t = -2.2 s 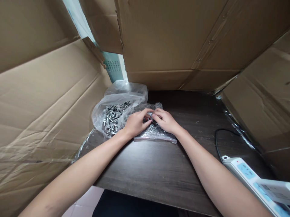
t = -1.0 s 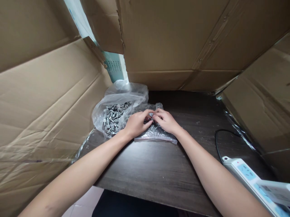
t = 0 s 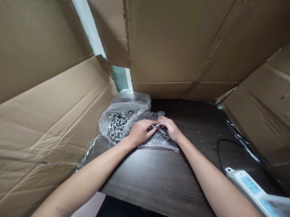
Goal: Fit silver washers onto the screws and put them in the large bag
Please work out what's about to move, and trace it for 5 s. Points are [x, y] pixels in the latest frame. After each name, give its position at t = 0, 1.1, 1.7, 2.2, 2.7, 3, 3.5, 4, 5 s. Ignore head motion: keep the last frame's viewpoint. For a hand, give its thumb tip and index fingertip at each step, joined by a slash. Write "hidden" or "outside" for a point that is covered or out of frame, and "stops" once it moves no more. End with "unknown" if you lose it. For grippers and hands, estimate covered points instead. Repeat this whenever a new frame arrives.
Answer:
silver screw: hidden hidden hidden [164, 129] [163, 120] [154, 124] [152, 126] [151, 120] [147, 118]
left hand: [157, 128]/[159, 124] [135, 119]/[135, 116] [165, 131]/[166, 131] [166, 133]/[168, 131] [165, 123]/[166, 124] [155, 124]/[157, 124] [152, 126]/[156, 124] [150, 122]/[154, 119] [148, 119]/[149, 116]
right hand: [161, 121]/[159, 128] [169, 114]/[163, 121] [177, 109]/[170, 116] [177, 109]/[169, 116] [175, 110]/[169, 116] [164, 116]/[161, 117] [153, 129]/[152, 127] [156, 123]/[152, 121] [152, 121]/[146, 120]

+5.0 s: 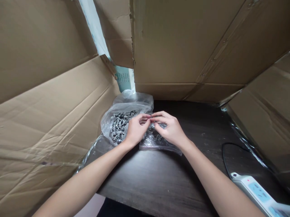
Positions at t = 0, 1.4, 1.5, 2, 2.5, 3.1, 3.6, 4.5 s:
silver screw: [150, 120] [157, 128] [157, 128] [156, 130] [156, 127] stops
left hand: [150, 120]/[151, 118] [158, 129]/[158, 127] [158, 130]/[158, 129] [158, 132]/[158, 131] [156, 130]/[158, 129] stops
right hand: [155, 123]/[149, 122] [166, 129]/[159, 129] [166, 129]/[159, 128] [165, 127]/[161, 126] [159, 127]/[156, 125] [157, 127]/[157, 123] [157, 123]/[158, 126] [160, 120]/[156, 122]

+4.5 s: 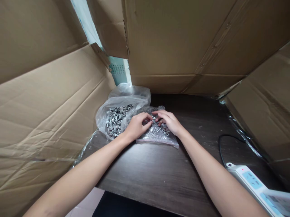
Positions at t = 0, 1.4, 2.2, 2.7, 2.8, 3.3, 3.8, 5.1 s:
left hand: [151, 122]/[153, 121] [153, 122]/[153, 119] [150, 123]/[151, 120] [150, 122]/[151, 120] [151, 122]/[152, 120] [152, 121]/[154, 119] [152, 121]/[154, 118] [153, 122]/[154, 114]
right hand: [157, 114]/[153, 115] [152, 120]/[151, 119] [151, 120]/[151, 121] [152, 120]/[151, 122] [152, 118]/[152, 123] [154, 119]/[153, 122] [156, 117]/[154, 120] [154, 120]/[153, 122]

